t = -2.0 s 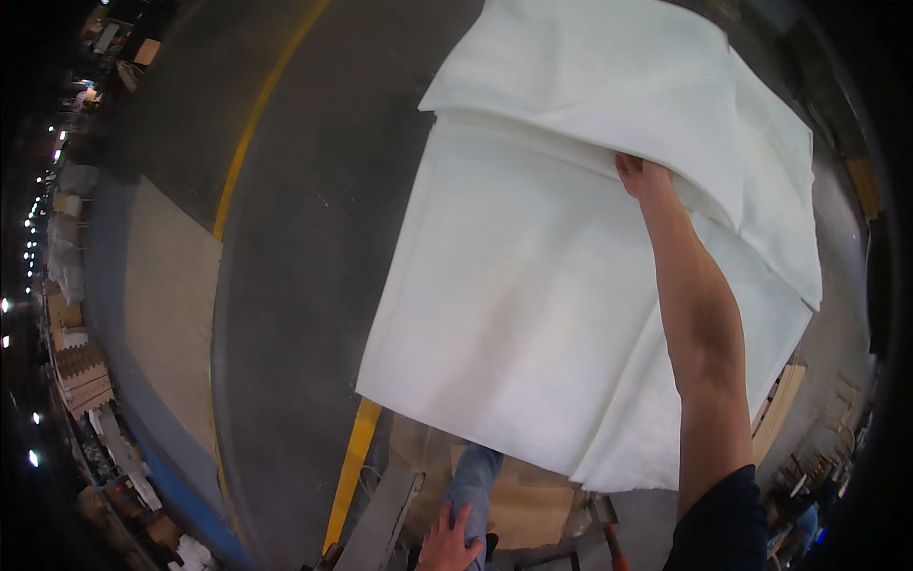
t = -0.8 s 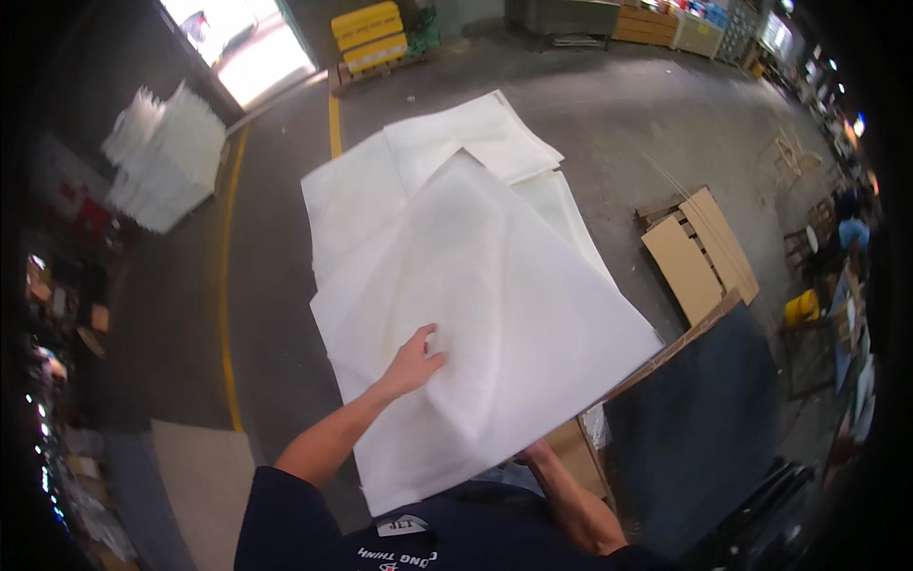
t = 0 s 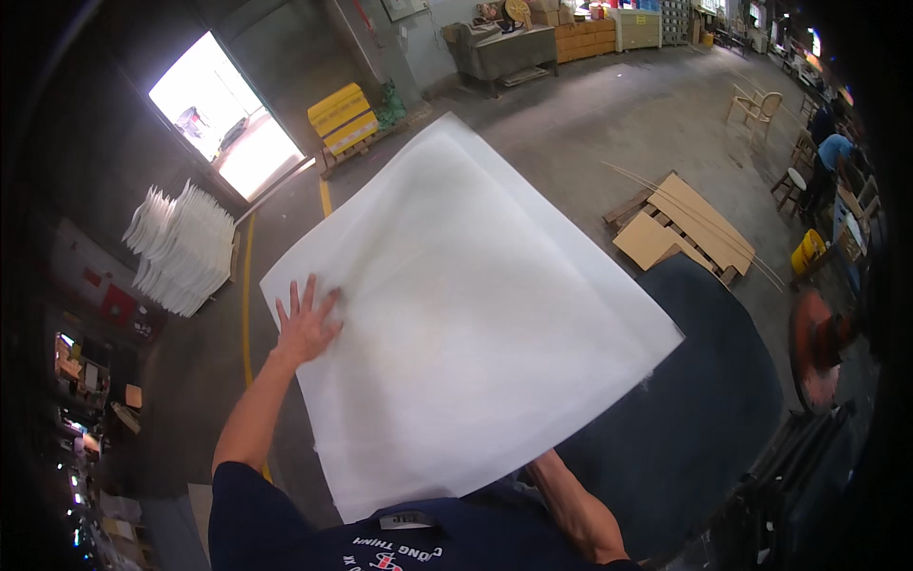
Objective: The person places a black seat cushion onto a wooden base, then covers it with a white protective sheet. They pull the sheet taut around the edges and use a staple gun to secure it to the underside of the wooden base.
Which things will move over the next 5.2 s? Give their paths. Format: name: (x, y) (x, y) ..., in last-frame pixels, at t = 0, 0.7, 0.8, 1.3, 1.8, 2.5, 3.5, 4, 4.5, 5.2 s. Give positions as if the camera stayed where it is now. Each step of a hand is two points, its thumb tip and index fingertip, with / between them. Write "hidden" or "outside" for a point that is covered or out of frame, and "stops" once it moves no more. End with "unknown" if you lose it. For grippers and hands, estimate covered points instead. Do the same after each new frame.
white padding sheet: (456, 314) (273, 280) (291, 331) (380, 342) (494, 309) (522, 222) (656, 387) (652, 388) (658, 383) (660, 392)
wooden seat base with foam: hidden (394, 174) (345, 227) (371, 315) (457, 252) (539, 178) (666, 387) (655, 393) (661, 391) (665, 391)
left hand: (336, 323)/(334, 289) (330, 186)/(321, 162) (319, 169)/(317, 144) (372, 192)/(385, 152) (415, 128)/(425, 104) (442, 81)/(468, 84) (631, 256)/(645, 269) (643, 251)/(634, 262) (660, 269)/(660, 261) (693, 268)/(699, 248)
right hand: (504, 404)/(493, 390) (476, 282)/(443, 221) (463, 285)/(415, 226) (568, 301)/(585, 265) (617, 300)/(572, 273) (733, 281)/(701, 260) (749, 440)/(760, 425) (765, 407)/(774, 398) (771, 398)/(778, 390) (779, 387)/(785, 380)

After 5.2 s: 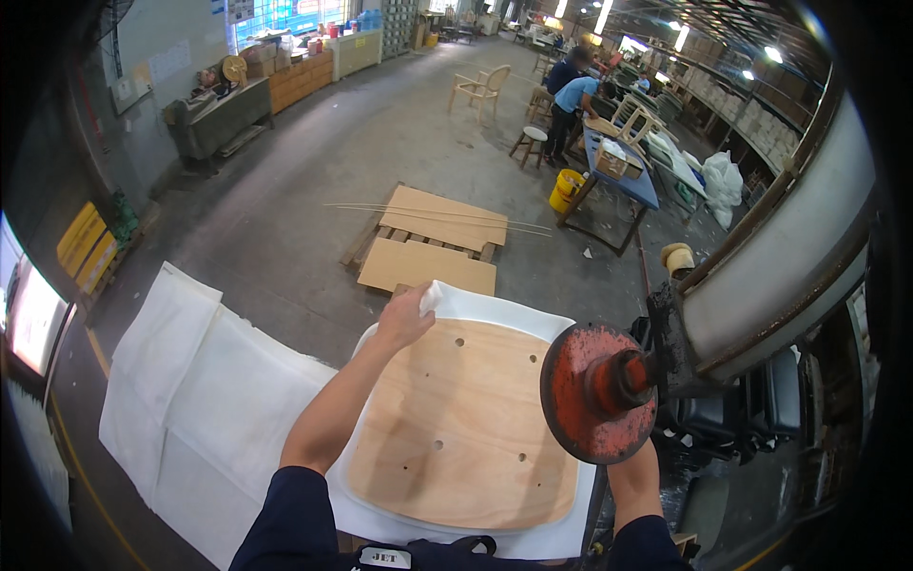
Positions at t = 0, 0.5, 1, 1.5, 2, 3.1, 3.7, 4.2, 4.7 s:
left hand: (428, 310)/(428, 285) (303, 465)/(298, 454) (320, 472)/(324, 475) (319, 483)/(324, 469) (309, 492)/(316, 480) (311, 421)/(311, 410) (362, 408)/(353, 401) (372, 399)/(374, 403) (376, 405)/(378, 406)
right hand: (590, 351)/(594, 340) (604, 503)/(608, 493) (576, 521)/(570, 521) (581, 521)/(585, 513) (590, 522)/(586, 514) (603, 452)/(607, 446) (587, 436)/(588, 442) (617, 425)/(612, 422) (611, 434)/(608, 428)

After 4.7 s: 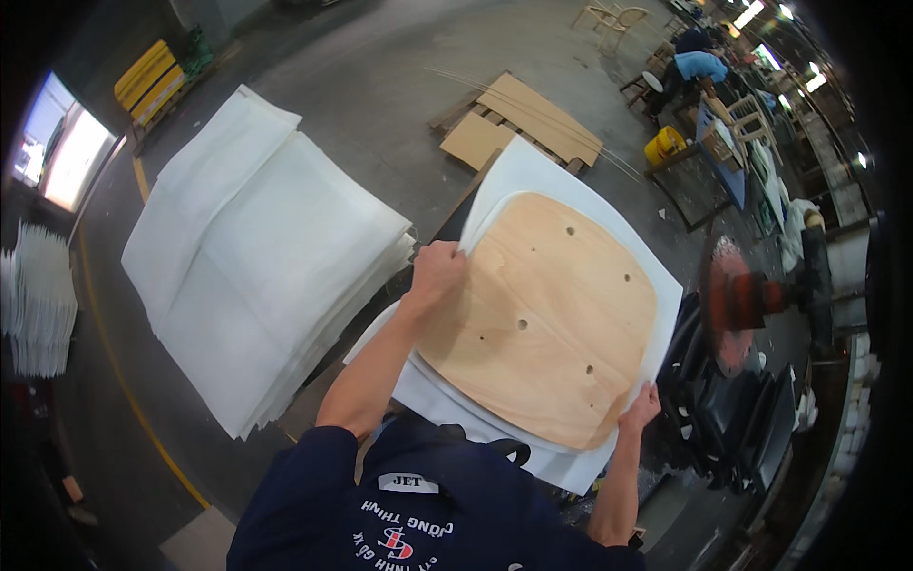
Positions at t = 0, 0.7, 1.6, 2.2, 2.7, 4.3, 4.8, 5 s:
left hand: (462, 253)/(460, 256) (443, 255)/(439, 239) (397, 316)/(394, 305) (373, 347)/(371, 327) (434, 262)/(429, 229) (495, 249)/(487, 220) (501, 246)/(492, 219) (497, 239)/(486, 211)
right hand: (647, 382)/(645, 375) (638, 394)/(634, 386) (601, 455)/(585, 446) (597, 464)/(595, 452) (638, 402)/(652, 392) (633, 365)/(643, 356) (632, 364)/(643, 354) (630, 355)/(637, 352)

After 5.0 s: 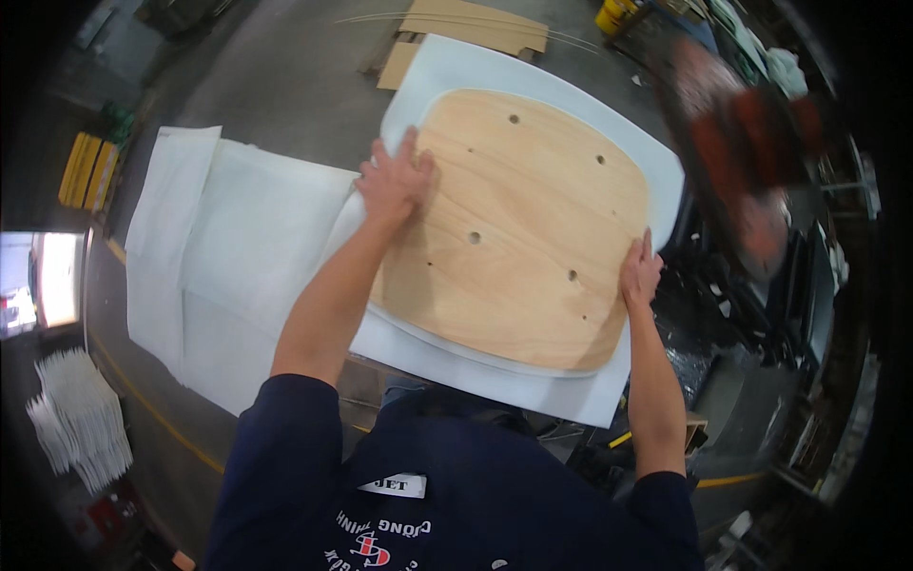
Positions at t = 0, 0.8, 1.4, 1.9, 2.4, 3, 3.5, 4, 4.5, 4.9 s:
black seat cover: hidden hidden hidden hidden hidden (515, 238) (515, 238) (503, 251) (525, 259) (520, 255)
left hand: (429, 157)/(409, 133) (423, 157)/(402, 132) (423, 158)/(402, 132) (425, 157)/(400, 130) (421, 166)/(406, 134) (422, 173)/(413, 141) (429, 180)/(421, 142) (329, 255)/(332, 252) (316, 258)/(328, 263) (316, 252)/(329, 254)
right hand: (637, 243)/(645, 236) (632, 242)/(644, 232) (633, 244)/(646, 232) (634, 243)/(646, 232) (623, 247)/(639, 230) (615, 247)/(631, 231) (617, 251)/(632, 231) (614, 349)/(618, 336) (607, 377)/(602, 368) (601, 381)/(594, 376)

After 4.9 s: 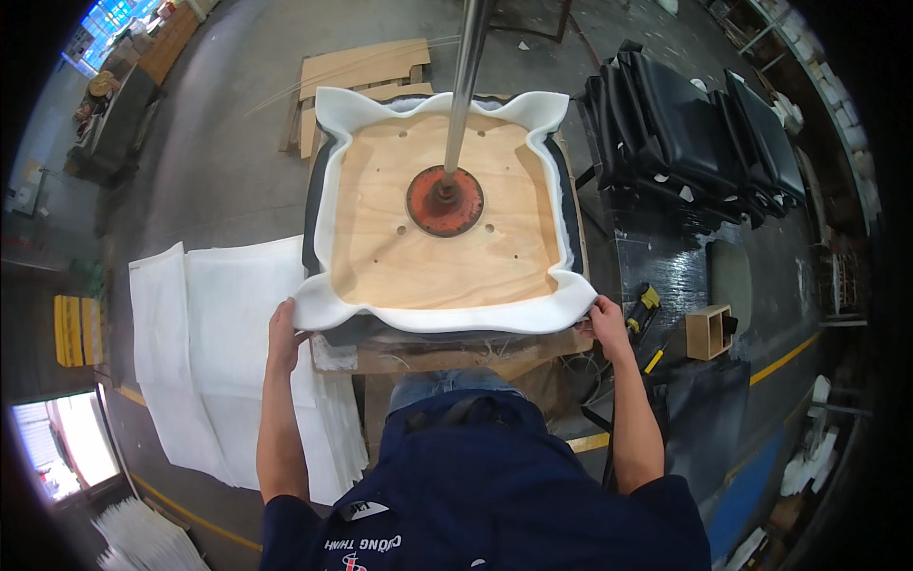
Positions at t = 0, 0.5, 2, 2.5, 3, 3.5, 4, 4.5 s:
black seat cover: (444, 223) (439, 220) (445, 229) (448, 221) (452, 223) (452, 219) (470, 213) (459, 221)
left hand: (290, 300)/(303, 300) (289, 340)/(300, 331) (560, 312)/(560, 317) (554, 316)/(551, 324) (519, 322)/(525, 325) (525, 334)/(539, 347) (531, 330)/(535, 347) (530, 339)/(539, 357)
right hand: (587, 302)/(579, 302) (586, 295)/(581, 306) (568, 310)/(581, 326) (563, 302)/(566, 311) (546, 304)/(555, 327) (546, 331)/(547, 357) (540, 333)/(546, 341) (549, 344)/(549, 358)

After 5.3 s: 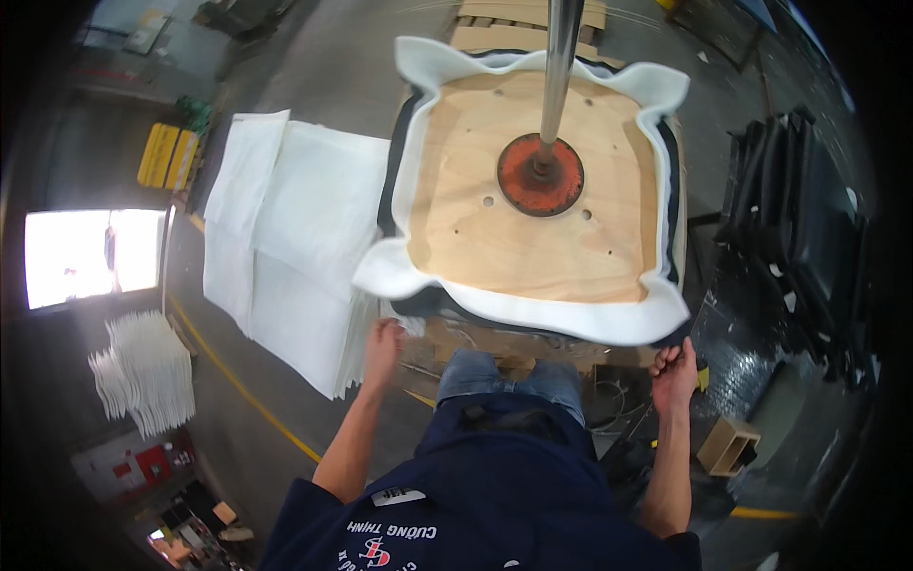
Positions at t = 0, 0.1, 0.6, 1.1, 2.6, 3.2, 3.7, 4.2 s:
black seat cover: (531, 197) (528, 198) (535, 206) (523, 217) (531, 195) (535, 188) (543, 192) (532, 192)
square brown turntable board: (531, 214) (531, 213) (534, 216) (527, 218) (510, 203) (521, 207) (528, 194) (512, 211)
left hand: (399, 328)/(407, 326) (401, 324)/(402, 316) (481, 345)/(489, 364) (481, 358)/(475, 373) (460, 341)/(460, 354) (525, 344)/(515, 363) (512, 344)/(511, 337) (405, 293)/(413, 304)
right hand: (681, 341)/(669, 361) (636, 351)/(618, 365) (491, 363)/(496, 370) (503, 367)/(505, 394) (483, 356)/(475, 356) (524, 360)/(522, 370) (524, 357)/(522, 378) (610, 339)/(612, 370)

